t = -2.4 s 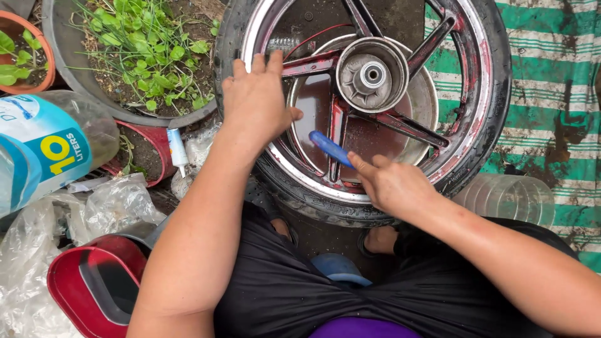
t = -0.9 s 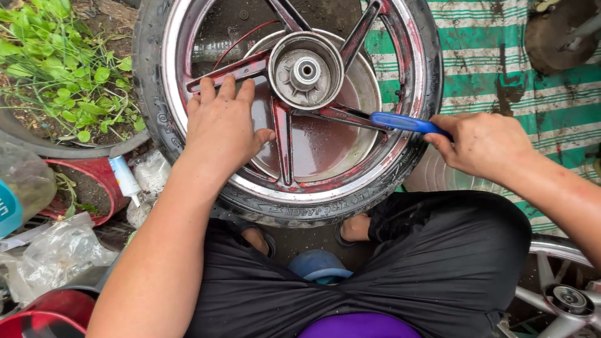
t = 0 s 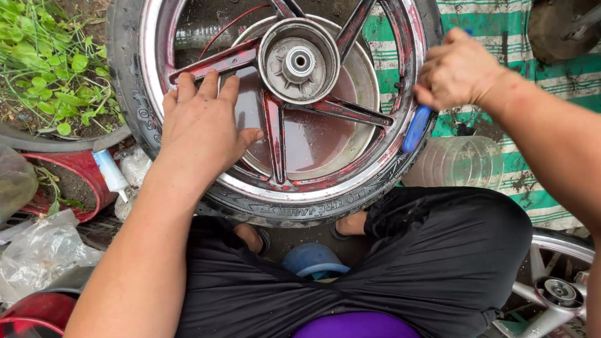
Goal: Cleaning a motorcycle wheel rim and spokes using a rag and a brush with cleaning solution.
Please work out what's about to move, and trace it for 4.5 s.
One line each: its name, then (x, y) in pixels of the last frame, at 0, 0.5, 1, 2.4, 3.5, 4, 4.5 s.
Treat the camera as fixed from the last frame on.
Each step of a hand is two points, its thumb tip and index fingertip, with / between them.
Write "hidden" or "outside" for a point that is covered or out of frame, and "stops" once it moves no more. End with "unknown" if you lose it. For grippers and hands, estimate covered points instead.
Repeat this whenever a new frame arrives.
blue-handled scrub brush: (423, 115) (382, 143) (347, 169) (369, 158) (330, 181) (255, 166) (225, 146)
left hand: (260, 133)/(232, 76) (264, 134)/(238, 78) (276, 136)/(249, 77) (273, 137)/(249, 82) (230, 108)/(191, 58) (223, 90)/(179, 42) (200, 80)/(161, 39)
right hand: (417, 86)/(445, 92) (382, 109)/(421, 126) (347, 140)/(384, 163) (366, 137)/(403, 165) (347, 187)/(349, 177) (278, 183)/(277, 173) (245, 165)/(252, 165)

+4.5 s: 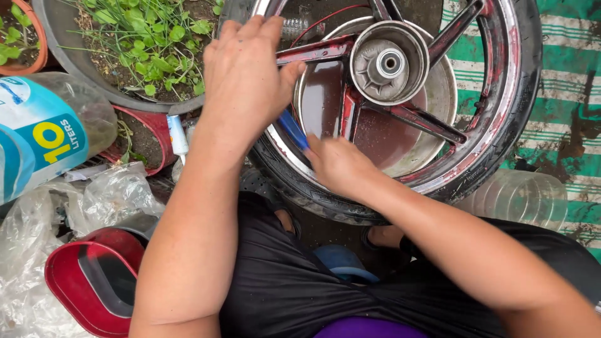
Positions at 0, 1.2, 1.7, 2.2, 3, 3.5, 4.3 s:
blue-handled scrub brush: (297, 133) (336, 168) (334, 167) (335, 169) (290, 125) (304, 145) (282, 109)
left hand: (301, 67)/(278, 24) (280, 58)/(256, 20) (291, 66)/(269, 25) (276, 54)/(257, 16) (276, 64)/(253, 28) (277, 61)/(253, 23) (287, 63)/(257, 25)
right hand: (312, 155)/(317, 157) (349, 185)/(353, 180) (345, 186)/(348, 176) (347, 187)/(351, 180) (304, 152)/(309, 152) (317, 166)/(322, 164) (288, 131)/(294, 121)

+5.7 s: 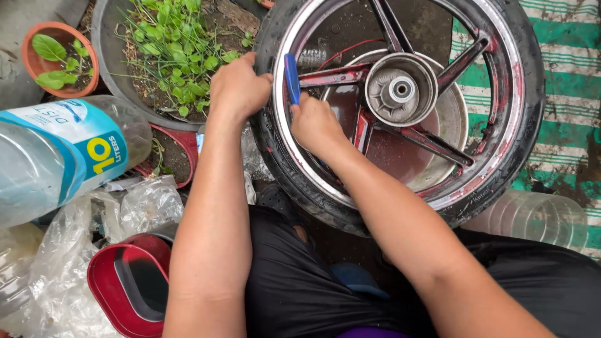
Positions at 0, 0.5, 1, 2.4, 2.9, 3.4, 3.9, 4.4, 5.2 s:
blue-handled scrub brush: (293, 84) (295, 85) (297, 100) (302, 88) (300, 90) (385, 41) (327, 33) (354, 8) outside
left hand: (270, 79)/(264, 66) (266, 74)/(257, 63) (267, 79)/(253, 70) (272, 76)/(257, 65) (270, 78)/(258, 69) (274, 85)/(249, 64) (278, 95)/(257, 88) stops
right hand: (299, 117)/(303, 118) (294, 109)/(299, 115) (301, 128)/(302, 133) (306, 106)/(305, 103) (302, 116)/(301, 109) (409, 61)/(404, 35) (347, 26)/(364, 15) (379, 4)/(399, 2) outside/(479, 3)

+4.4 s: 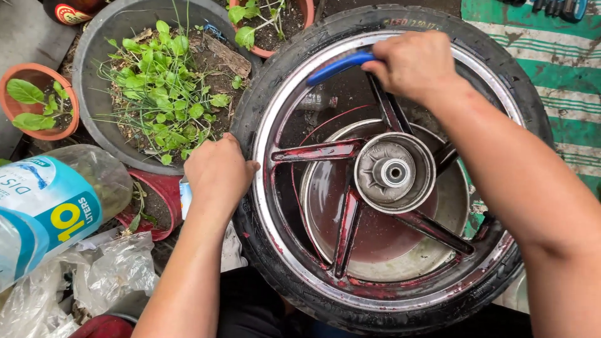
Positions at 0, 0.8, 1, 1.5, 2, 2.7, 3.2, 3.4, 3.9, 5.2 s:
blue-handled scrub brush: (344, 64) (447, 54) (351, 60) (327, 70) (328, 73) (406, 46) (420, 47) (407, 50) (422, 55) (441, 69)
left hand: (256, 163)/(230, 153) (257, 161)/(231, 152) (255, 160)/(231, 153) (258, 160)/(233, 152) (255, 156)/(234, 146) (265, 156)/(235, 144) (264, 155)/(238, 145) (266, 154)/(239, 140) (267, 153)/(239, 143) (267, 146)/(239, 140)
right hand: (371, 63)/(393, 61) (457, 57)/(481, 68) (374, 58)/(399, 61) (352, 65)/(380, 61) (350, 69)/(377, 63) (406, 52)/(442, 59) (418, 51)/(459, 65) (410, 56)/(442, 63) (423, 56)/(458, 72) (459, 69)/(487, 83)

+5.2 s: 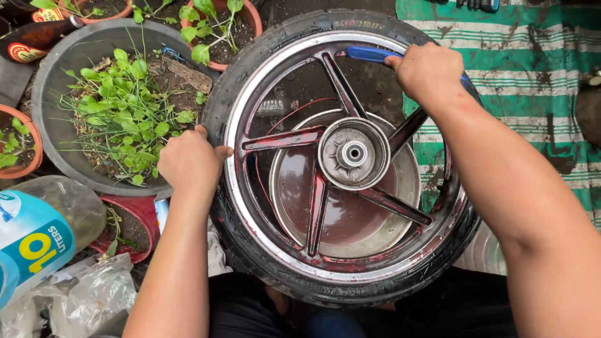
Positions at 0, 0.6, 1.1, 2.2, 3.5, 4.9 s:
blue-handled scrub brush: (377, 55) (376, 54) (350, 50) (413, 62) (439, 83) (460, 116)
right hand: (392, 53)/(418, 63) (391, 57)/(419, 72) (365, 49)/(397, 60) (423, 62)/(460, 72) (444, 77)/(479, 93) (461, 156)/(458, 123)

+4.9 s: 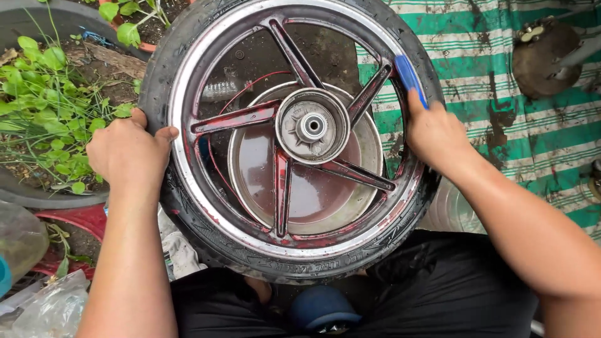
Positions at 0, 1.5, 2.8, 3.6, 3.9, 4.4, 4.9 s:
blue-handled scrub brush: (412, 83) (366, 39) (356, 30) (410, 44) (360, 18) (417, 61) (412, 54)
five-spoke motorcycle wheel with tire and worn red paint: (311, 128) (318, 131) (328, 141) stops
left hand: (172, 128)/(144, 134) (268, 193)/(229, 154) (246, 166)/(192, 119) (239, 166)/(183, 119) (244, 163)/(184, 113) (238, 166)/(184, 112) (239, 161)/(184, 111)
right hand: (417, 121)/(411, 89) (387, 75)/(365, 47) (383, 60)/(368, 39) (427, 61)/(415, 46) (383, 44)/(372, 26) (436, 78)/(425, 60) (432, 73)/(421, 57)

